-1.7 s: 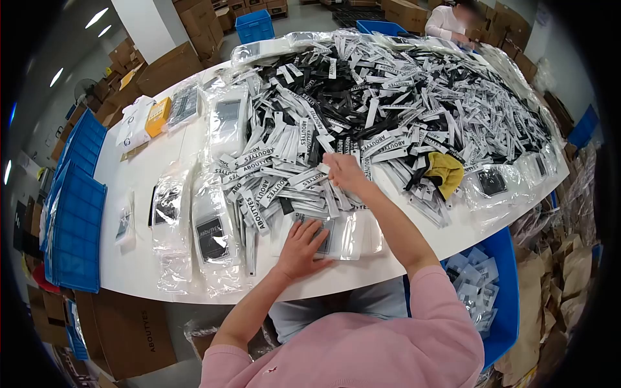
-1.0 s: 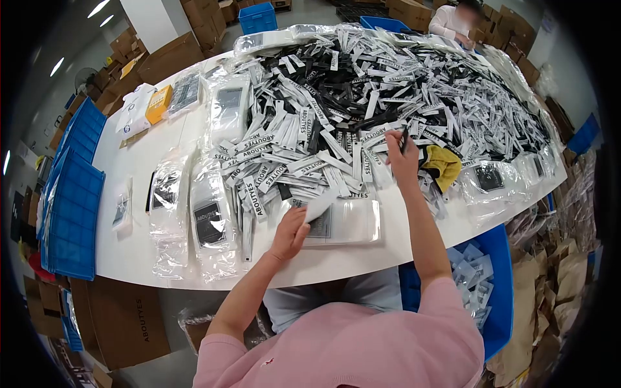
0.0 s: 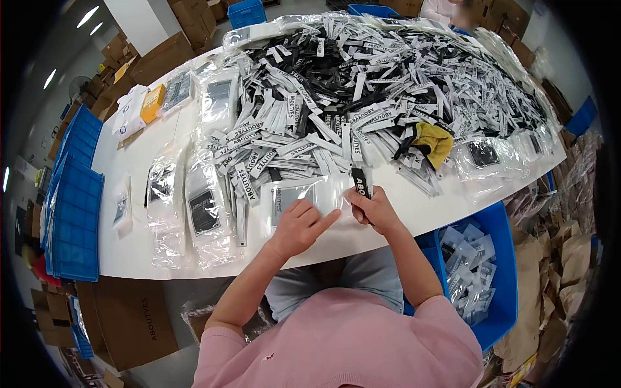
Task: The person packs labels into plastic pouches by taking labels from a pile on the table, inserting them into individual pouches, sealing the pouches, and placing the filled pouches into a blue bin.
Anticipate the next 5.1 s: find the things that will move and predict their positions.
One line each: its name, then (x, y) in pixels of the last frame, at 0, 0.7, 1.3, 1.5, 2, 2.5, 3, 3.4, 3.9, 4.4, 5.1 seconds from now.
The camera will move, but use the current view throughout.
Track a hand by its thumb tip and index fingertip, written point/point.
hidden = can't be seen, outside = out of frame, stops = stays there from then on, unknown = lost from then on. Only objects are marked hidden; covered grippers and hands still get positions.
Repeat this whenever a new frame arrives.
clear printed plastic pouch: (309, 196) (312, 183) (317, 177) (302, 149) (294, 157) (296, 180) (296, 224) (297, 230) (295, 247) (346, 247) hidden
black and white labels: (360, 186) (325, 201) (333, 207) (333, 194) (310, 176) (294, 179) (287, 227) (292, 236) (294, 247) (344, 249) hidden
left hand: (318, 224)/(337, 212) (329, 210)/(331, 203) (307, 191)/(315, 170) (304, 181)/(318, 154) (316, 201)/(329, 173) (318, 224)/(325, 178) (298, 219)/(307, 206) (304, 228)/(305, 217) (307, 210)/(302, 217) (314, 225)/(307, 226) (318, 226)/(316, 206)
right hand: (350, 189)/(353, 203) (328, 208)/(330, 199) (332, 213)/(339, 202) (327, 201)/(337, 187) (325, 197)/(320, 194) (323, 212)/(320, 209) (319, 220)/(314, 219) (324, 208)/(319, 210) (317, 219)/(318, 219) (363, 221)/(366, 221) (315, 142)/(313, 134)

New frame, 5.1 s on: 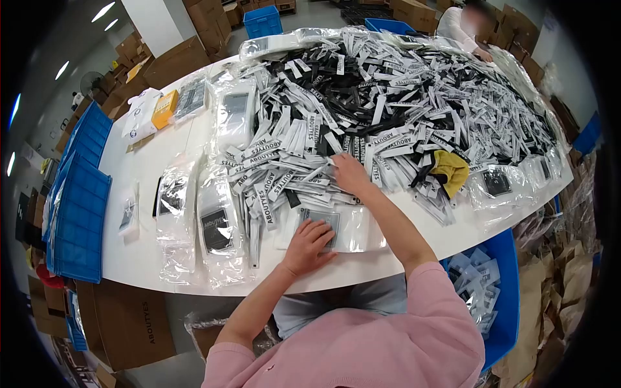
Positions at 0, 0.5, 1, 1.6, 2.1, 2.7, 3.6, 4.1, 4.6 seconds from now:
clear printed plastic pouch: (338, 230) (338, 230) (329, 207) (324, 235) (321, 223) (316, 183) (315, 205) (325, 237) (313, 263)
black and white labels: (330, 161) (325, 136) (405, 216) (379, 218) (351, 238) (351, 219) (320, 209) (321, 238) (311, 264)
left hand: (334, 253)/(333, 234) (334, 251)/(333, 232) (316, 219)/(317, 222) (336, 255)/(358, 244) (341, 239)/(346, 233) (311, 217)/(326, 189) (329, 236)/(342, 207) (316, 225)/(332, 188) (327, 235)/(320, 236)
right hand: (333, 166)/(332, 157) (328, 143)/(326, 139) (393, 214)/(397, 222) (365, 224)/(366, 231) (343, 243)/(347, 238) (341, 226)/(350, 215) (334, 229)/(329, 225) (333, 234)/(323, 227) (334, 238)/(335, 239)

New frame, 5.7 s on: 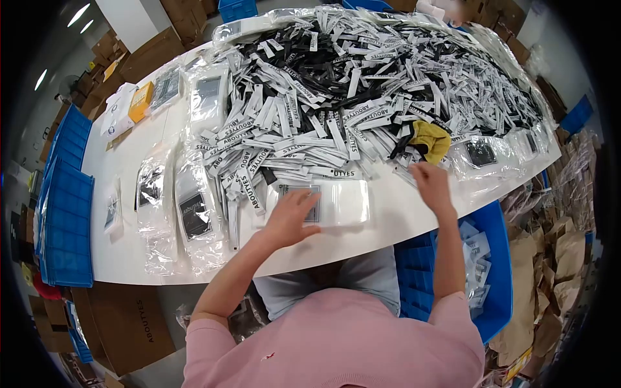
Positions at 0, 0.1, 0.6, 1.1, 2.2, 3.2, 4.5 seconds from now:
clear printed plastic pouch: (324, 203) (324, 203) (324, 203) (312, 195) (318, 202) (311, 201) (311, 201)
black and white labels: hidden hidden (359, 116) (376, 113) (390, 198) (375, 221) (385, 201)
left hand: (316, 229)/(318, 198) (320, 230)/(323, 200) (316, 230)/(314, 205) (302, 215)/(305, 199) (330, 236)/(328, 205) (369, 235)/(373, 236) (359, 245)/(355, 222)
right hand: (413, 168)/(414, 168) (374, 140)/(378, 141) (350, 120)/(353, 122) (362, 112)/(360, 113) (393, 176)/(395, 180) (374, 201)/(360, 205) (382, 182)/(372, 185)

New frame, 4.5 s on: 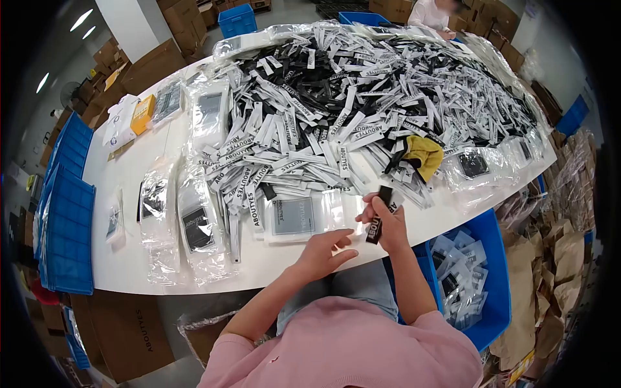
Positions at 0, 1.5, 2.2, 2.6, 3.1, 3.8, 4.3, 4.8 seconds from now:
clear printed plastic pouch: (309, 214) (310, 215) (322, 237) (324, 222) (327, 208) (291, 192) (310, 215) (320, 233)
black and white labels: (378, 214) (378, 205) (349, 256) (344, 247) (326, 257) (304, 205) (309, 219) (317, 238)
left hand: (354, 257)/(350, 235) (310, 238)/(323, 220) (341, 258)/(343, 249) (334, 257)/(337, 250) (313, 239)/(314, 227) (311, 231)/(322, 206) (328, 251)/(349, 229) (316, 225)/(341, 191)
right hand: (375, 197)/(366, 200) (363, 205)/(364, 219) (335, 265)/(337, 256) (338, 253)/(345, 248) (323, 260)/(324, 253) (316, 236)/(306, 229) (326, 245)/(323, 236) (325, 238)/(320, 235)

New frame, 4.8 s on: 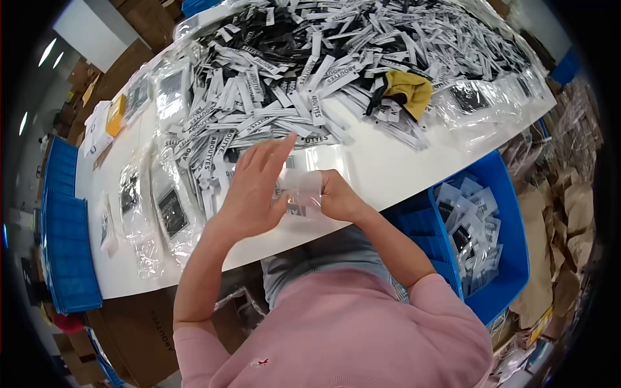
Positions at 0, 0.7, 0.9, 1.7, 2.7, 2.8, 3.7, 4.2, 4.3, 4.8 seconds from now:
clear printed plastic pouch: (294, 192) (265, 214) (261, 226) (295, 231) hidden hidden hidden hidden hidden hidden
black and white labels: (289, 197) (256, 226) (259, 231) (297, 230) hidden hidden hidden hidden hidden hidden
clear printed plastic pouch: (309, 163) (309, 163) (309, 163) (309, 163) (309, 163) (309, 163) (280, 153) (270, 156) (272, 153) (259, 145)
black and white labels: hidden hidden hidden hidden (302, 105) (304, 84) (335, 111) (305, 132) (308, 130) (276, 164)
left hand: (278, 180)/(293, 129) (267, 203)/(266, 192) (267, 202)/(264, 202) (293, 202)/(287, 203) (278, 214)/(272, 190) unknown
right hand: (298, 196)/(292, 194) (283, 207)/(280, 207) (286, 195)/(285, 201) (307, 203)/(306, 202) (306, 99)/(312, 94) (297, 85)/(305, 83) (326, 105)/(329, 118) (293, 145)/(300, 152) (291, 146)/(298, 151) (269, 168)/(267, 159)

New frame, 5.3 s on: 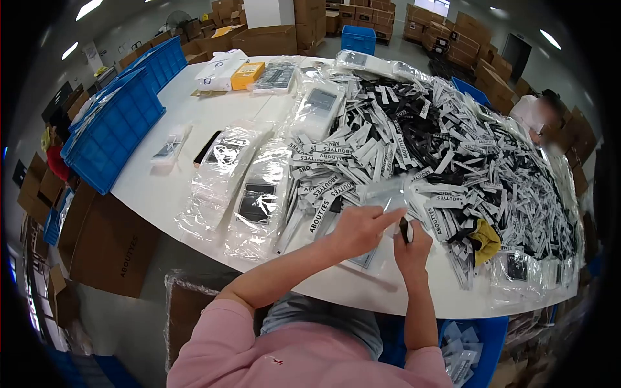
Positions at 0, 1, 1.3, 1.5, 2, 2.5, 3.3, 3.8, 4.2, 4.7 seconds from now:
clear printed plastic pouch: (388, 199) (377, 207) (376, 239) (366, 246) (368, 258) (434, 320) hidden hidden hidden hidden
black and white labels: (406, 231) (365, 207) (351, 243) (348, 252) (357, 261) (432, 322) hidden hidden hidden hidden
clear printed plastic pouch: (369, 260) (369, 260) (369, 260) (369, 260) (369, 260) (369, 260) (369, 260) (365, 247) (374, 219) (381, 221)
black and white labels: hidden hidden hidden hidden hidden hidden (423, 206) (430, 180) (437, 233) (425, 227)
left hand: (372, 219)/(395, 201) (381, 266)/(408, 232) (371, 228)/(384, 214) (372, 231)/(363, 229) (369, 238)/(366, 235) (361, 255)/(353, 249) (354, 270)/(365, 250) (352, 256)/(358, 243) (368, 226)/(373, 222) (380, 249)/(406, 238)
right hand: (392, 234)/(402, 228) (381, 244)/(378, 244) (384, 242)/(381, 242) (383, 243)/(378, 248) (382, 248)/(384, 249) (461, 300)/(458, 304) (426, 212)/(428, 209) (430, 186)/(434, 186) (428, 226)/(430, 235) (414, 228)/(411, 236)

